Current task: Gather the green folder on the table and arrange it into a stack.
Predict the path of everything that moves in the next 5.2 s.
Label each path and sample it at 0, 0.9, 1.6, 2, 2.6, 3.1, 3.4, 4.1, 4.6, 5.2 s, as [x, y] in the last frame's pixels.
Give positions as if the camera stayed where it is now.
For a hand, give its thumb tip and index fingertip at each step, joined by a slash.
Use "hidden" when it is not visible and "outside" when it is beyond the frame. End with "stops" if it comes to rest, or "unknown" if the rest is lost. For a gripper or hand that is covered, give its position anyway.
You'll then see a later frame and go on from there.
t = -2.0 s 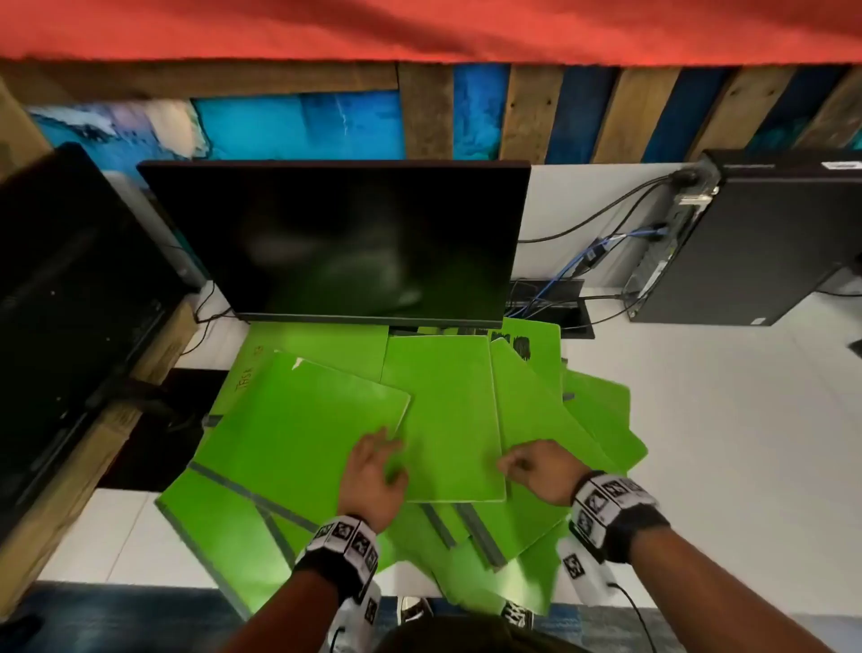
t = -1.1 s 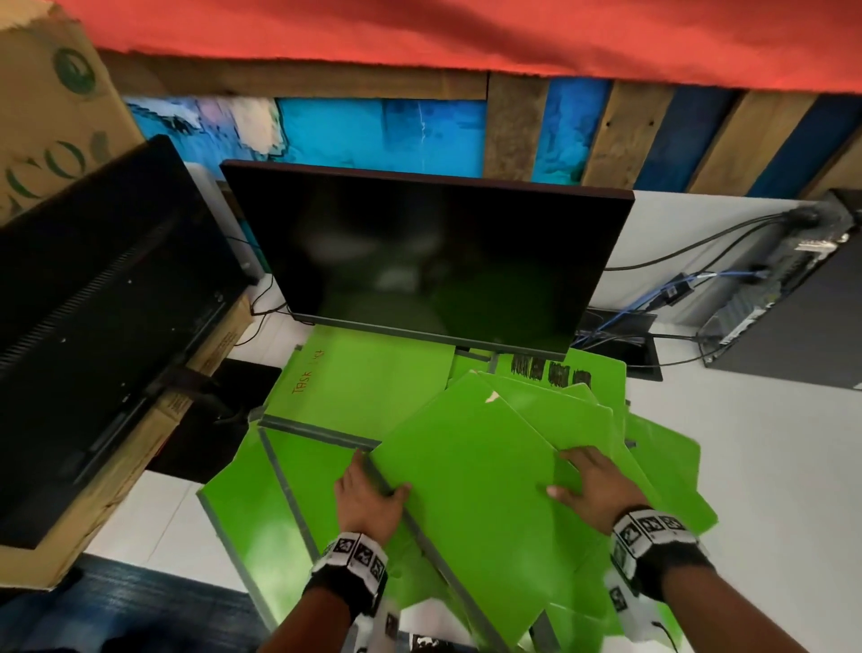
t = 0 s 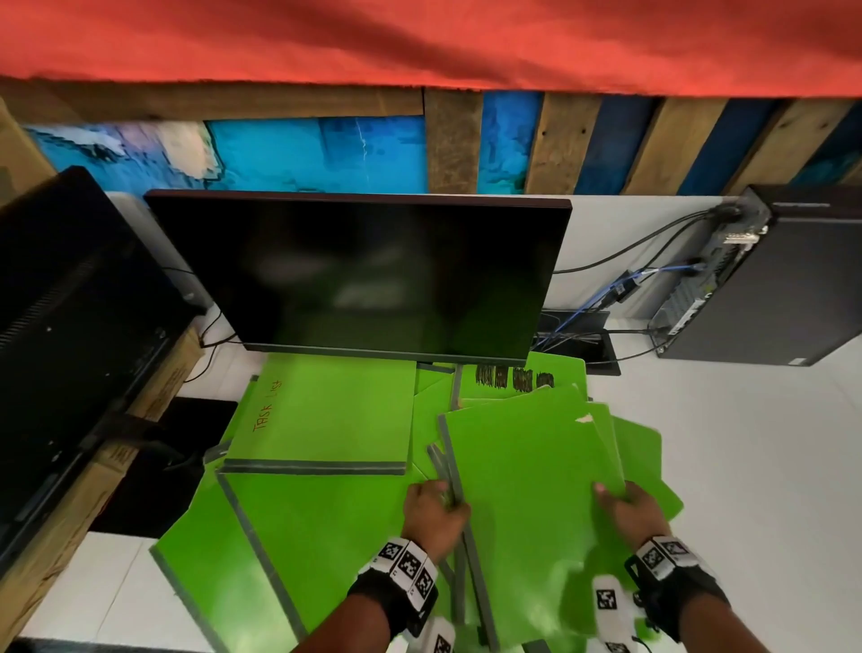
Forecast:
stack of green folders: [539, 518] [594, 515] [594, 507] [565, 516] [504, 489] [471, 497] [466, 503] [449, 490] [410, 507] [393, 503]
green folder with orange writing: [327, 411] [327, 411] [327, 411] [327, 411] [332, 457] [334, 493] hidden hidden hidden hidden
green folder with black H.R label: hidden hidden [458, 433] [458, 433] hidden hidden hidden hidden [524, 509] [565, 529]
left hand: [466, 504]/[446, 487] [469, 449]/[432, 427] [517, 510]/[516, 487] [502, 486]/[496, 486] [387, 528]/[362, 509] [359, 581]/[307, 508] [380, 588]/[377, 543] [404, 481]/[383, 467] [363, 516]/[344, 511] [345, 517]/[329, 516]
right hand: [594, 488]/[602, 493] [662, 485]/[661, 488] [654, 509]/[657, 509] [631, 492]/[634, 488] [571, 461]/[586, 452] [534, 471]/[552, 461] [531, 479]/[550, 476] [519, 460]/[534, 448] [537, 537]/[563, 465] [644, 529]/[641, 491]

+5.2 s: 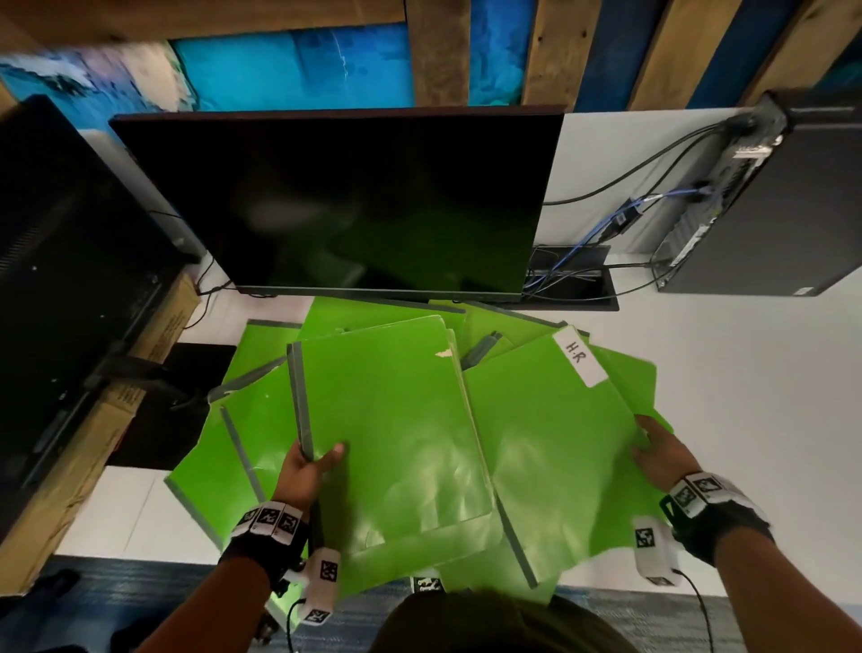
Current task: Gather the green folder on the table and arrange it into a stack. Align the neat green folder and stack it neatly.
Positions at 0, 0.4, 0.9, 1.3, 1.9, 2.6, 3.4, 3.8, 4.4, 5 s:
stack of green folders: [391, 434] [389, 415] [384, 419] [424, 417] [476, 479] [460, 434] [517, 453] [526, 418] [553, 461] [531, 446]
green folder with black H.R label: [555, 451] [523, 472] [565, 454] [709, 387] [564, 370] [593, 398] [619, 412] [662, 399] [644, 360] [545, 426]
left hand: [344, 446]/[329, 446] [339, 428]/[322, 432] [336, 434]/[317, 437] [379, 422]/[366, 418] [447, 434]/[427, 409] [425, 422]/[403, 412] [480, 447]/[451, 422] [498, 419]/[470, 393] [490, 429]/[481, 428] [482, 413]/[475, 401]
right hand: [634, 453]/[634, 419] [536, 458]/[569, 421] [624, 453]/[633, 436] [728, 443]/[723, 421] [615, 354]/[633, 320] [626, 429]/[637, 440] [654, 455]/[661, 464] [675, 443]/[681, 463] [680, 395]/[727, 359] [599, 408]/[623, 377]

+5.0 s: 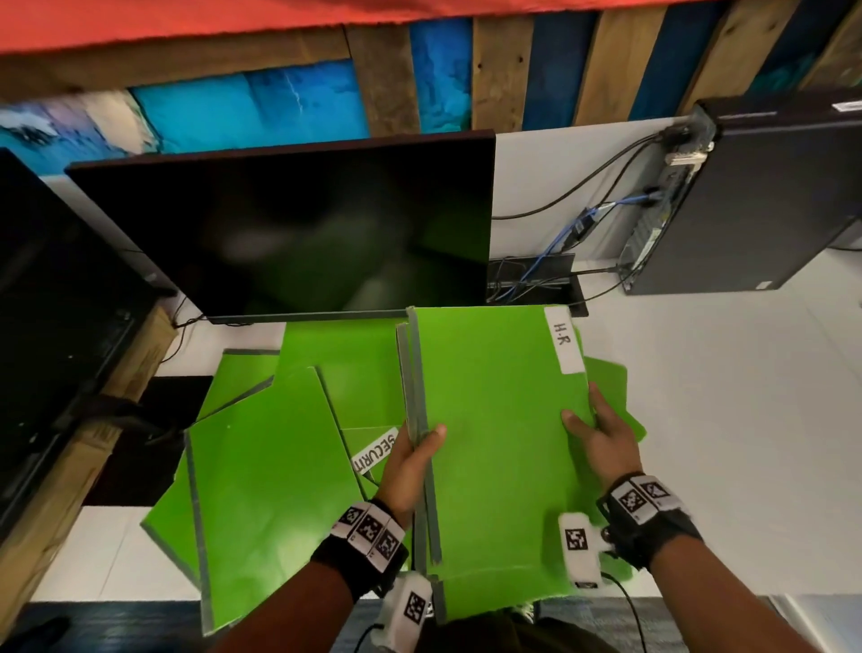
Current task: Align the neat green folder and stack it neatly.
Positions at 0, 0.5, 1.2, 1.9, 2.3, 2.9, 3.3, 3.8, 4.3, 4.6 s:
stack of green folders: [498, 458] [454, 457] [368, 458] [402, 432] [409, 423] [459, 431] [401, 443] [348, 446] [347, 446] [353, 436]
green folder with black H.R label: [501, 438] [456, 438] [368, 445] [406, 426] [409, 417] hidden hidden hidden hidden hidden
green folder with red H.R. label: hidden hidden [508, 449] [547, 492] [620, 400] [495, 439] [407, 443] [350, 445] [349, 446] [356, 436]
plain green folder with grey spine: hidden hidden hidden hidden hidden hidden hidden [489, 462] [495, 474] [525, 465]
left hand: [445, 428]/[440, 416] [373, 446]/[382, 447] [323, 468]/[311, 465] [358, 431]/[350, 421] [365, 420]/[357, 404] [396, 427]/[393, 406] [366, 455]/[333, 441] [313, 457]/[298, 444] [304, 454]/[292, 443] [311, 444]/[299, 431]
right hand: [564, 415]/[587, 382] [517, 417]/[531, 369] [518, 413]/[554, 393] [567, 434]/[598, 436] [689, 341]/[705, 333] [457, 346]/[457, 300] [477, 349]/[511, 344] [464, 400]/[497, 371] [511, 407]/[540, 395] [556, 381]/[583, 365]

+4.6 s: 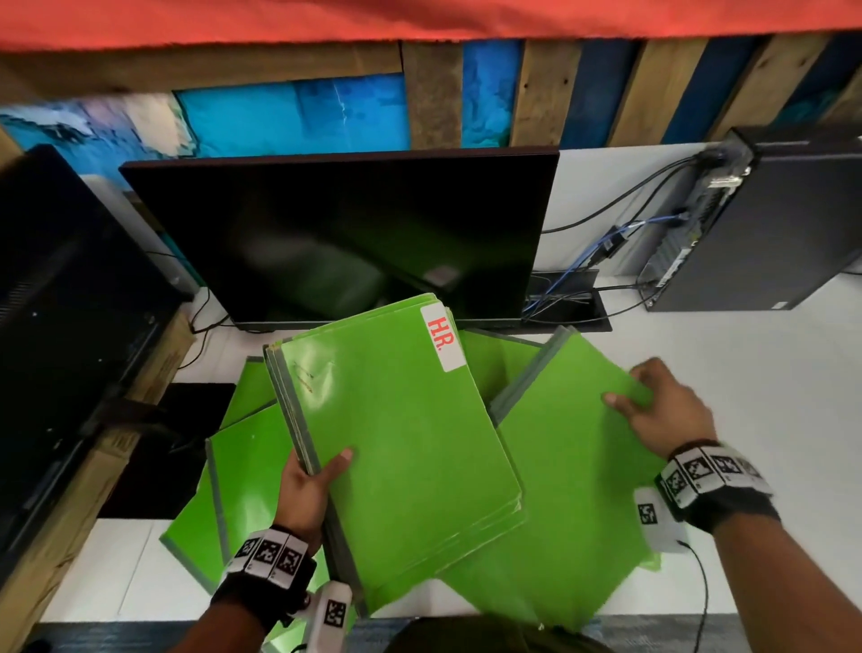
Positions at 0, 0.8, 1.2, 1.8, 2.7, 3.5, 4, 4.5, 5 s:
stack of green folders: [395, 447] [440, 449] [488, 452] [445, 472] [388, 467] [346, 452] [365, 451] [374, 457] [376, 453]
green folder with red H.R. label: [397, 447] [440, 449] hidden hidden hidden hidden hidden hidden hidden
plain green folder with grey spine: [572, 478] [654, 390] [506, 456] [447, 472] [391, 471] [349, 456] [367, 455] [378, 460] [380, 456]
green folder with SECURITY label: [496, 361] [496, 361] [496, 361] [496, 361] [539, 403] [565, 460] [529, 457] [528, 461] [521, 459]
left hand: [353, 454]/[338, 440] [394, 448]/[375, 421] [420, 461]/[413, 428] [398, 475]/[381, 452] [332, 473]/[320, 459] [287, 465]/[279, 453] [312, 463]/[299, 457] [326, 465]/[314, 452] [325, 455]/[313, 444]
right hand: [603, 394]/[630, 378] [631, 310]/[611, 257] [486, 350]/[474, 314] [495, 396]/[524, 384] [585, 419]/[595, 421] [641, 476]/[640, 467] [554, 488]/[579, 471] [527, 514]/[587, 495] [557, 463]/[567, 467]

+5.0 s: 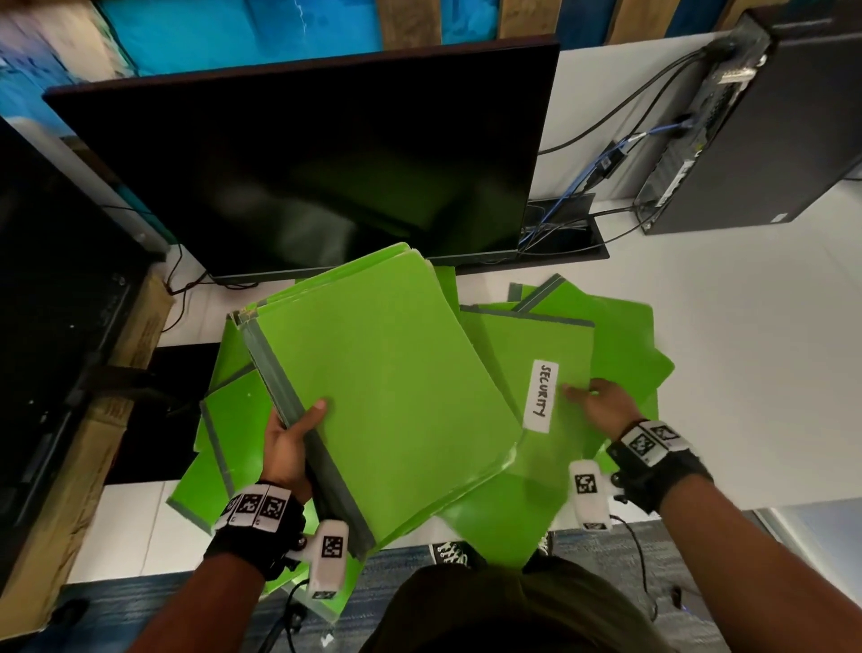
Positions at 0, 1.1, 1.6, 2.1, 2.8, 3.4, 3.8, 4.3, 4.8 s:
stack of green folders: [380, 397] [433, 409] [450, 435] [463, 421] [467, 424] [481, 429] [415, 402] [404, 413] [397, 403]
plain green folder with grey spine: [384, 400] [433, 415] hidden hidden hidden hidden hidden hidden hidden
green folder with SECURITY label: [525, 390] [524, 298] [467, 374] [514, 398] [495, 415] [489, 427] [425, 405] [416, 413] [406, 403]
plain green folder with grey spine: [613, 347] [613, 347] [613, 347] [613, 347] [613, 347] [613, 347] [583, 368] [584, 398] [627, 364]
left hand: [328, 403]/[314, 393] [392, 385]/[376, 377] [429, 420]/[394, 386] [405, 446]/[402, 396] [420, 459]/[396, 409] [450, 433]/[396, 387] [382, 424]/[349, 394] [363, 433]/[333, 400] [362, 429]/[334, 402]
right hand: [561, 391]/[570, 395] [489, 227]/[453, 226] [431, 290]/[406, 274] [528, 303]/[526, 286] [477, 304]/[481, 292] [456, 317]/[457, 298] [586, 350]/[609, 322] [625, 368]/[677, 348] [620, 280]/[609, 269]

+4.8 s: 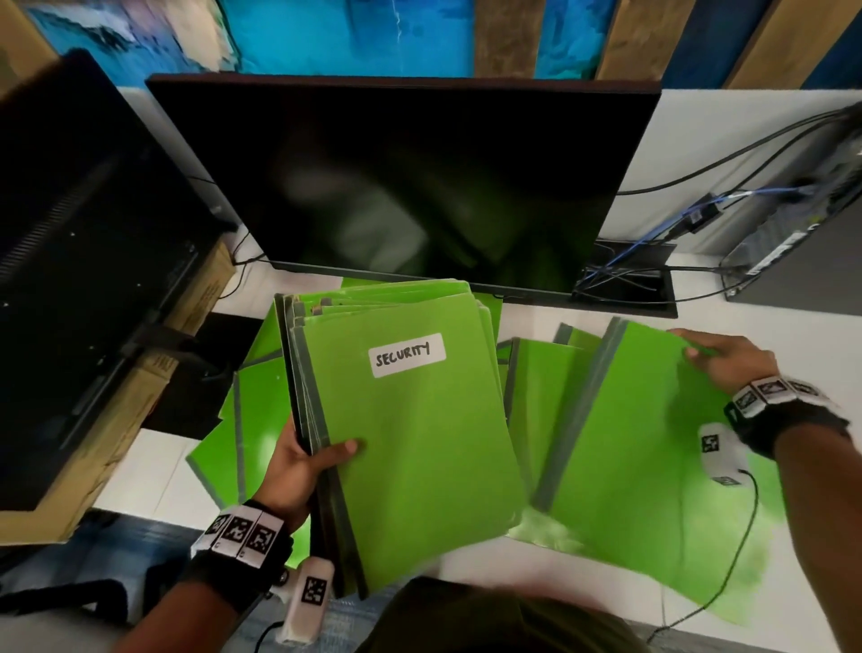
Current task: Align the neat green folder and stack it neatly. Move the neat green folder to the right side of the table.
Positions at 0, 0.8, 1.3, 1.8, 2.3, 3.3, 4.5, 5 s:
stack of green folders: [404, 431] [411, 447] [441, 423] [515, 457] [528, 468] [491, 464] [494, 472] [509, 462]
green folder with SECURITY label: [411, 438] [418, 453] [448, 431] hidden hidden hidden hidden hidden
plain green folder with grey spine: [660, 458] [621, 466] [743, 435] [576, 474] [558, 481] [517, 474] [529, 484] [548, 473]
plain green folder with grey spine: hidden hidden [719, 588] [719, 588] [719, 588] [678, 457] [693, 458] [789, 426]
left hand: [361, 453]/[345, 412] [363, 466]/[343, 431] [401, 437]/[383, 394] [485, 452]/[459, 398] [486, 471]/[433, 393] [436, 455]/[426, 426] [436, 452]/[430, 427] [458, 440]/[451, 415]
right hand: [681, 350]/[672, 334] [578, 373]/[593, 342] [715, 368]/[724, 325] [578, 359]/[569, 302] [516, 367]/[517, 315] [688, 484]/[776, 488] [733, 445]/[784, 475] outside

